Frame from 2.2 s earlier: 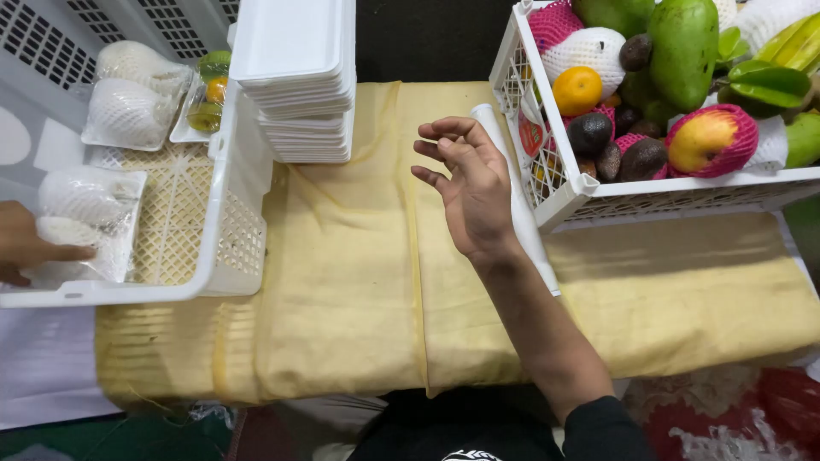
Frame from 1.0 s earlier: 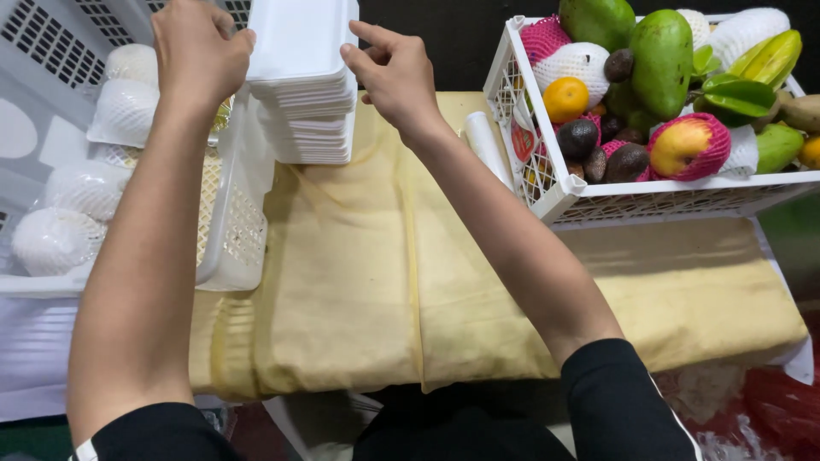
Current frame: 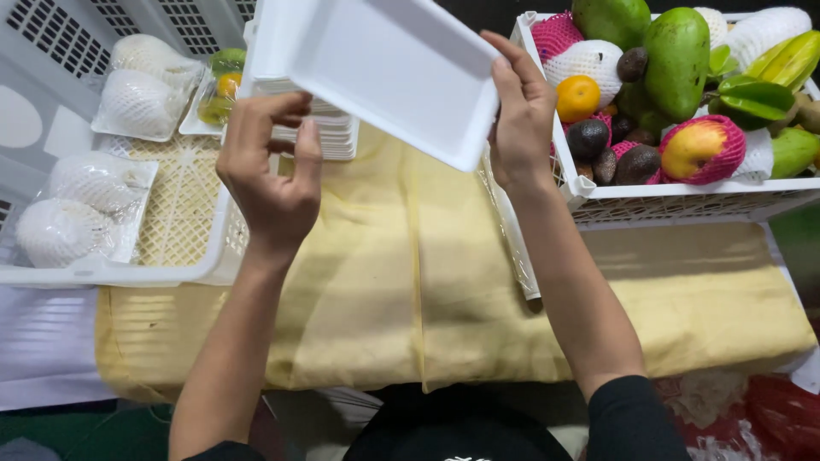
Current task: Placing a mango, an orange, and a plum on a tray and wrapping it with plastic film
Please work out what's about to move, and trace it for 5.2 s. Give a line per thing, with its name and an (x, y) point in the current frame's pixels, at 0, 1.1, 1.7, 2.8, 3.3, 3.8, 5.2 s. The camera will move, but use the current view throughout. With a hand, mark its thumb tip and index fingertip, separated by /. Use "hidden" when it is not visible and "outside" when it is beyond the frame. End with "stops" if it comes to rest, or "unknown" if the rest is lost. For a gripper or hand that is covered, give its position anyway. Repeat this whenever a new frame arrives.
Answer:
white foam tray: (397, 74) (408, 228) stops
long green mango: (676, 61) (676, 61) (676, 61) (676, 61) (674, 62) (705, 35) (381, 228)
left hand: (303, 122)/(309, 103) (339, 208)/(340, 197) (348, 218)/(342, 198) (353, 225)/(348, 209) (350, 226)/(346, 209) (349, 225)/(344, 210) (387, 275)/(341, 191)
right hand: (495, 62)/(483, 40) (449, 192)/(440, 182) (455, 210)/(455, 176) (537, 145)/(540, 116) (650, 35)/(700, 15) outside (377, 196)/(380, 183)

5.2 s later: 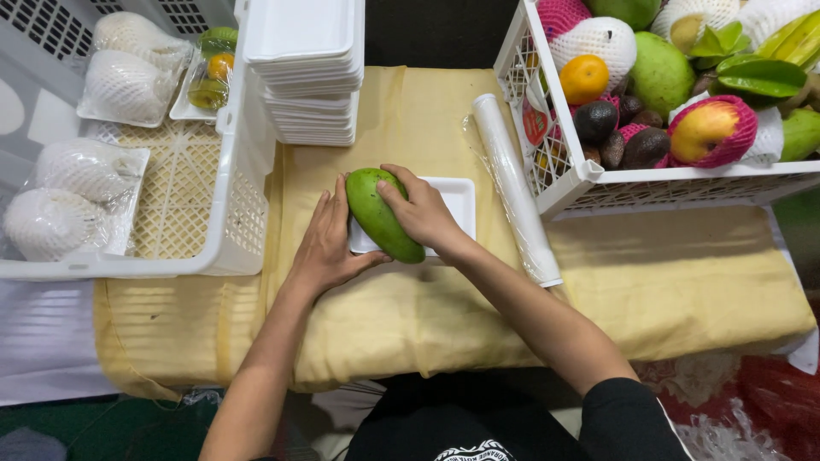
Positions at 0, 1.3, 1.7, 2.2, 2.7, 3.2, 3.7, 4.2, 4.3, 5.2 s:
orange: (583, 79) (554, 68) (437, 191) (436, 198) (444, 201) stops
dark purple plum: (644, 149) (644, 149) (644, 149) (644, 149) (648, 148) (651, 147) (517, 193) (465, 231) (454, 235) (451, 232)
right hand: (380, 182)/(382, 168) (537, 91)/(554, 40) (437, 211)/(428, 169) (438, 218)/(425, 177) (615, 104)/(609, 59) (641, 168)/(644, 121) (503, 201)/(522, 165) (465, 246)/(466, 206) (460, 251)/(462, 221) (532, 224)/(529, 213)

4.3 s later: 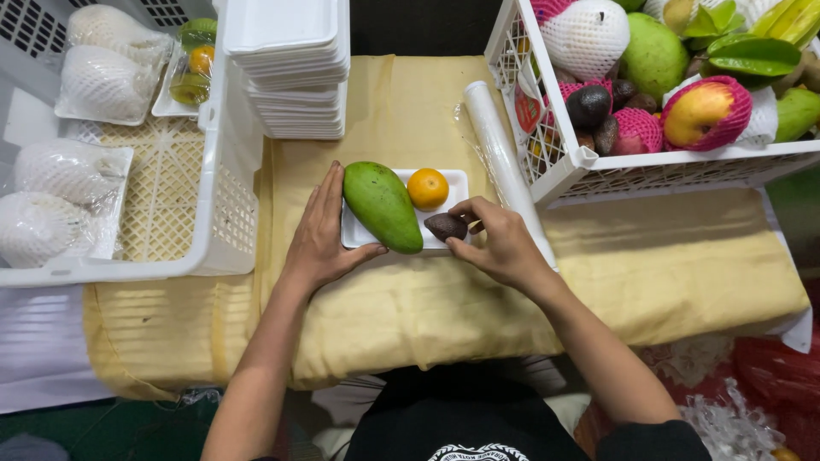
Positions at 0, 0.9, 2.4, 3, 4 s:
roll of plastic film: (509, 178) (510, 179) (524, 154) (505, 180) (490, 177)
left hand: (388, 251)/(341, 166) (389, 252)/(341, 166) (500, 152)/(500, 155) (461, 153)/(466, 156) (445, 114)/(453, 122)
right hand: (452, 242)/(453, 212) (524, 213)/(521, 201) (520, 246)/(552, 206) (510, 242)/(513, 177) (509, 220)/(489, 193)

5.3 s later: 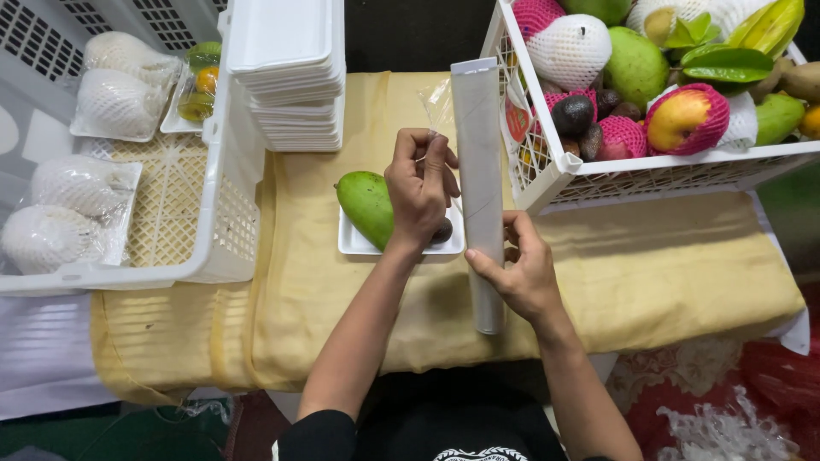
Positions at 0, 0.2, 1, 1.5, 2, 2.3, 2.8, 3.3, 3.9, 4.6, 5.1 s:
roll of plastic film: (482, 196) (480, 193) (487, 178) (504, 179) (518, 173) (516, 171) (518, 170) (519, 167) (519, 152) (511, 139) (507, 129)
green starfruit: (726, 64) (726, 64) (726, 64) (726, 64) (726, 64) (726, 64) (726, 64) (726, 64) (726, 64) (726, 64) (690, 65)
left hand: (437, 138)/(444, 145) (427, 144)/(433, 147) (399, 154)/(438, 135) (474, 195)/(483, 198) (494, 197)/(499, 191) (490, 191)/(494, 194) (471, 194)/(481, 200) (475, 194)/(482, 200) (483, 196)/(484, 205) (480, 205)/(477, 210) (480, 197)/(480, 184)
right hand: (469, 253)/(490, 223) (470, 254)/(500, 223) (471, 249)/(501, 187) (491, 231)/(508, 187) (503, 220)/(517, 184) (501, 220)/(514, 188) (504, 217)/(512, 180) (505, 214)/(514, 179) (504, 210)/(517, 167) (497, 190)/(511, 153) (501, 167)/(492, 156)

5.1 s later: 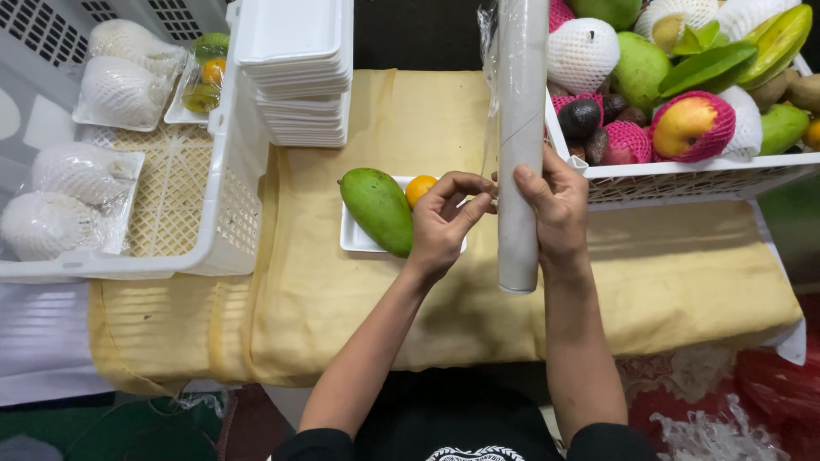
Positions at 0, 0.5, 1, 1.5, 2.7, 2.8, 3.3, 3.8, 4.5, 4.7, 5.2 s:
roll of plastic film: (520, 128) (531, 125) (527, 128) (526, 125) (526, 132) (527, 133) (528, 135) (532, 134) (532, 134) (529, 134) (536, 122)
green starfruit: (707, 68) (631, 80) stops
left hand: (489, 196)/(490, 183) (507, 214)/(508, 199) (505, 209)/(509, 209) (491, 206)/(499, 209) (518, 233)/(519, 230) (516, 234)/(518, 231) (517, 235)/(519, 241) (519, 232)/(518, 211) (515, 229)/(519, 219) (513, 230)/(518, 227) (468, 223)/(471, 226)
right hand: (512, 166)/(503, 155) (551, 143)/(507, 142) (553, 143)/(492, 125) (555, 140)/(495, 124) (561, 158)/(490, 128) (560, 158)/(489, 128) (564, 165)/(493, 129) (563, 162)/(500, 123) (565, 160)/(498, 124) (561, 161)/(494, 128) (555, 145)/(510, 121)

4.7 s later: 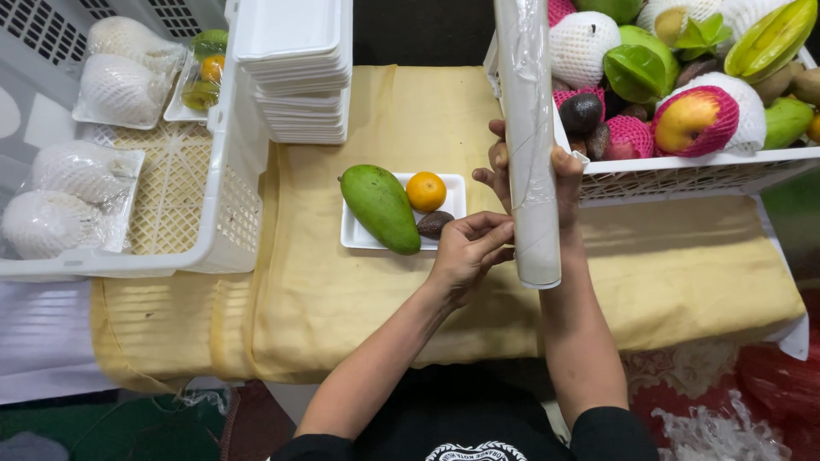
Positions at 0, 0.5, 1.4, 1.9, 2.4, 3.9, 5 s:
roll of plastic film: (530, 128) (538, 116) (523, 123) (495, 154) (505, 151) (496, 156) (506, 151)
left hand: (515, 225)/(519, 222) (469, 218)/(472, 221) (446, 218)/(458, 230) (458, 146)/(481, 159) (403, 134)/(421, 145) (311, 79)/(310, 110) (346, 141)/(378, 137)
right hand: (563, 155)/(495, 122) (557, 139)/(512, 115) (499, 157)/(531, 99) (503, 177)/(496, 121) (485, 194)/(502, 167) (468, 230)/(521, 162) (501, 183)/(501, 153)

